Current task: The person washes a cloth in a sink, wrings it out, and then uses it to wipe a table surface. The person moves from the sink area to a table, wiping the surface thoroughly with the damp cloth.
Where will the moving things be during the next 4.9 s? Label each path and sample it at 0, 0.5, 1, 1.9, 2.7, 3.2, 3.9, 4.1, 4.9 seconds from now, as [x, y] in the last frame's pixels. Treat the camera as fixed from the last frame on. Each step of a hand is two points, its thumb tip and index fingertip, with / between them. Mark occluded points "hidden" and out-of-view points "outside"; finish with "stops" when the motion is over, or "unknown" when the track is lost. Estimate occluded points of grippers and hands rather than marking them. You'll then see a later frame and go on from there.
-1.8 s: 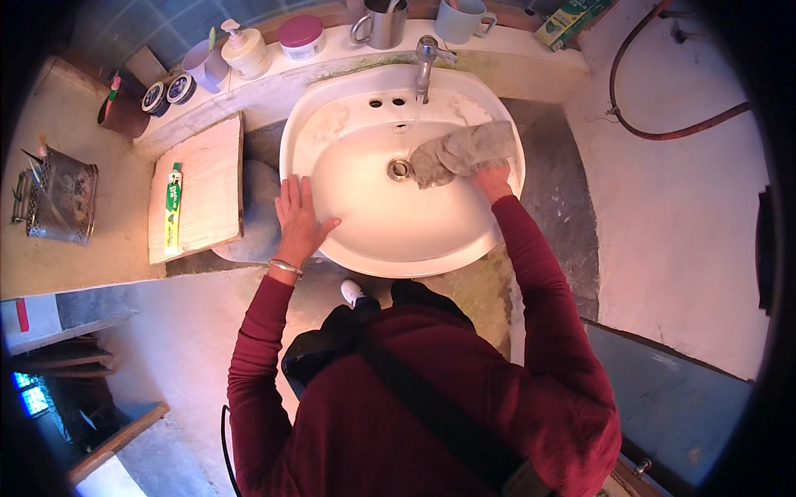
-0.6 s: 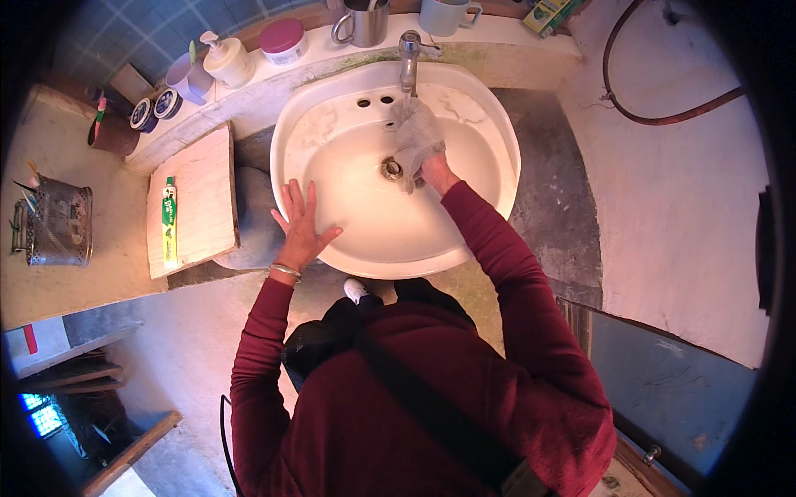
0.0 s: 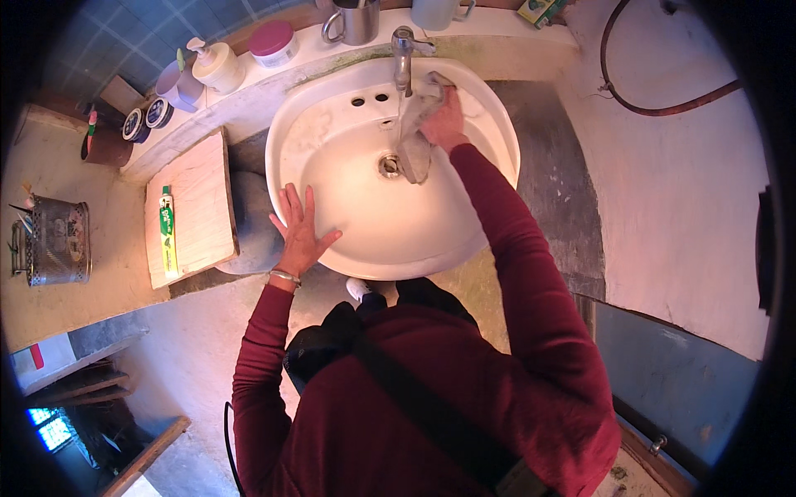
gray cloth: [419, 127] [426, 133] [379, 128] [324, 141] [319, 125] [380, 171] [389, 170] [382, 175] [335, 130]
left hand: [340, 235]/[309, 188] [344, 233]/[311, 186] [342, 233]/[309, 185] [346, 232]/[296, 185] [293, 215]/[257, 200] [292, 208]/[259, 195] unknown
right hand: [430, 120]/[440, 116] [407, 117]/[426, 97] [347, 113]/[373, 88] [320, 130]/[322, 116] [312, 116]/[308, 105] [379, 192]/[368, 186] [403, 165]/[405, 156] [393, 149]/[388, 142] [332, 105]/[325, 97]

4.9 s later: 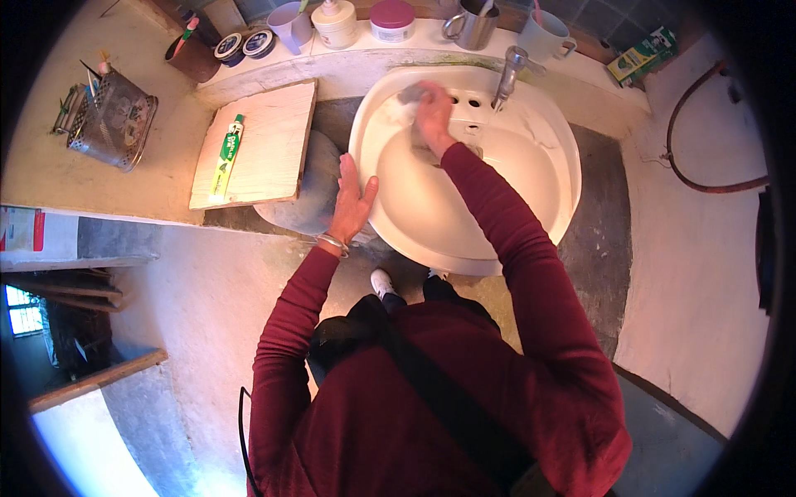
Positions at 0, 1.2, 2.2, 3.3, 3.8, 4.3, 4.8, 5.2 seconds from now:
gray cloth: [420, 118] [429, 199] [478, 217] [505, 175] [489, 178] [465, 169] [492, 165] [452, 162]
left hand: [375, 179]/[345, 154] [366, 183]/[342, 154] [371, 179]/[329, 145] stops
right hand: [424, 95]/[420, 85] [427, 253]/[417, 257] [500, 275]/[498, 266] [548, 139]/[541, 129] [507, 189]/[510, 181] [468, 180]/[484, 169] [513, 136]/[518, 144] [416, 134]/[423, 137]

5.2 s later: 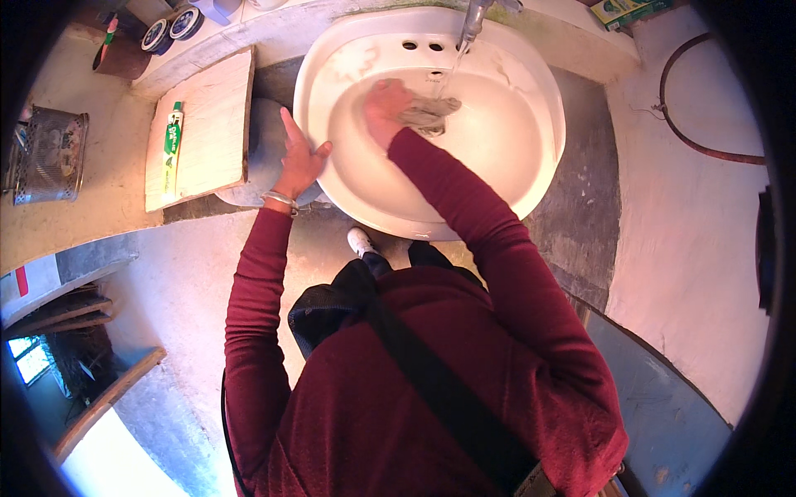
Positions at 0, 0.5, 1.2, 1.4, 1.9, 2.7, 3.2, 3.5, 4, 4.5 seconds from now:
gray cloth: [422, 113] [402, 167] [477, 121] [483, 157] [351, 123] [455, 112] [427, 148] [430, 147] [422, 129] [398, 123]
left hand: [328, 141]/[281, 113] [341, 142]/[280, 110] [339, 144]/[284, 110] [339, 143]/[283, 110] [326, 133]/[287, 110] [353, 131]/[332, 84] [384, 128]/[369, 117] [419, 146]/[407, 125] [375, 112]/[372, 114] [399, 114]/[406, 113]
right hand: [378, 85]/[387, 88] [418, 208]/[412, 198] [516, 144]/[507, 126] [485, 203]/[481, 186] [343, 114]/[345, 115] [484, 93]/[480, 92] [496, 114]/[500, 100] [440, 138]/[445, 127] [452, 125]/[462, 102] [390, 104]/[393, 103]

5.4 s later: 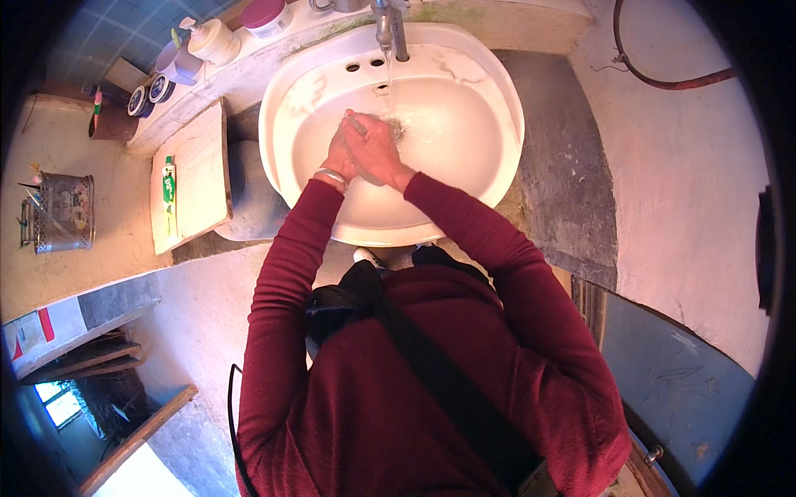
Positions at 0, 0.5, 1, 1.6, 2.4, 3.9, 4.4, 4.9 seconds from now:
gray cloth: [362, 149] [383, 145] [367, 144] [358, 147] [394, 147] [351, 148] [388, 145] [345, 150]
left hand: [353, 118]/[369, 123] [353, 121]/[367, 138] [358, 116]/[371, 121] [349, 127]/[370, 134] [390, 140]/[393, 122] [389, 159]/[385, 145] [339, 125]/[358, 135] [342, 133]/[363, 129]
right hand: [345, 131]/[350, 130] [384, 140]/[400, 129] [358, 116]/[362, 119] [345, 149]/[349, 144] [390, 156]/[386, 126] [343, 146]/[349, 142] [409, 118]/[433, 111] [334, 138]/[341, 142]

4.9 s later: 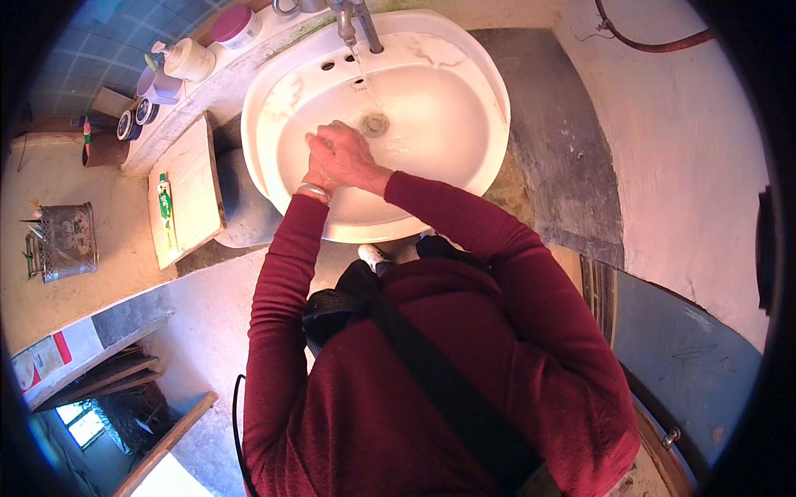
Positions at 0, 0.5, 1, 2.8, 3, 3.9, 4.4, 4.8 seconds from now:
gray cloth: [328, 148] [371, 129] [358, 151] [326, 149] [362, 152] [357, 147] [383, 132] [386, 137]
left hand: [325, 131]/[346, 125] [322, 124]/[340, 140] [367, 134]/[364, 123] [325, 124]/[352, 122] [346, 118]/[362, 116] [349, 125]/[358, 121] [367, 159]/[365, 140] [353, 127]/[353, 116]
right hand: [314, 138]/[322, 141] [387, 124]/[398, 108] [330, 115]/[340, 122] [316, 158]/[324, 151] [347, 112]/[356, 119] [345, 110]/[355, 113] [389, 145]/[393, 140] [387, 131]/[391, 115]

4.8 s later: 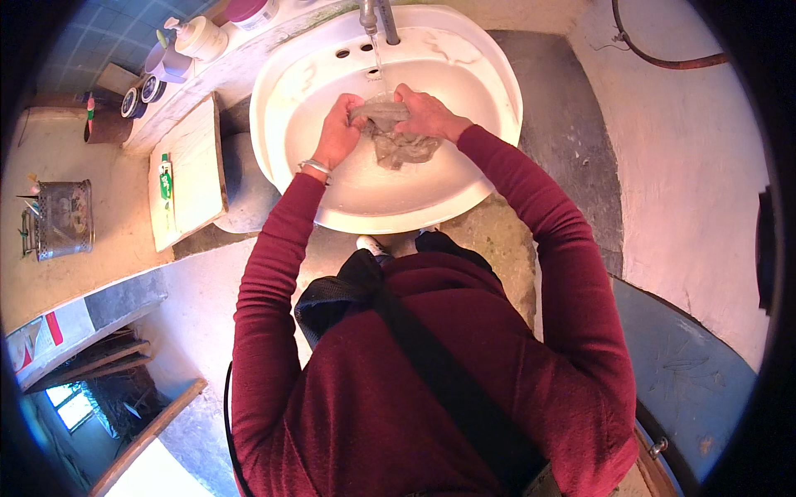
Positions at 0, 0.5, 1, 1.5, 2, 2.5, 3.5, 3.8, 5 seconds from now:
gray cloth: [393, 130] [388, 124] [381, 125] [359, 99] [390, 142] [367, 119] [398, 125] [383, 116] [388, 133]
left hand: [360, 118]/[361, 107] [380, 116]/[374, 89] [367, 102]/[355, 104] [332, 75]/[315, 85] [372, 163]/[364, 163] [321, 79]/[325, 85] [365, 142]/[365, 141] [318, 118]/[314, 123] [356, 114]/[357, 115]
right hand: [394, 124]/[399, 108] [382, 101]/[391, 112] [402, 117]/[401, 100] [406, 75]/[396, 57] [422, 148]/[424, 144] [410, 108]/[407, 99] [420, 143]/[422, 139] [438, 86]/[444, 83] [400, 106]/[405, 102]

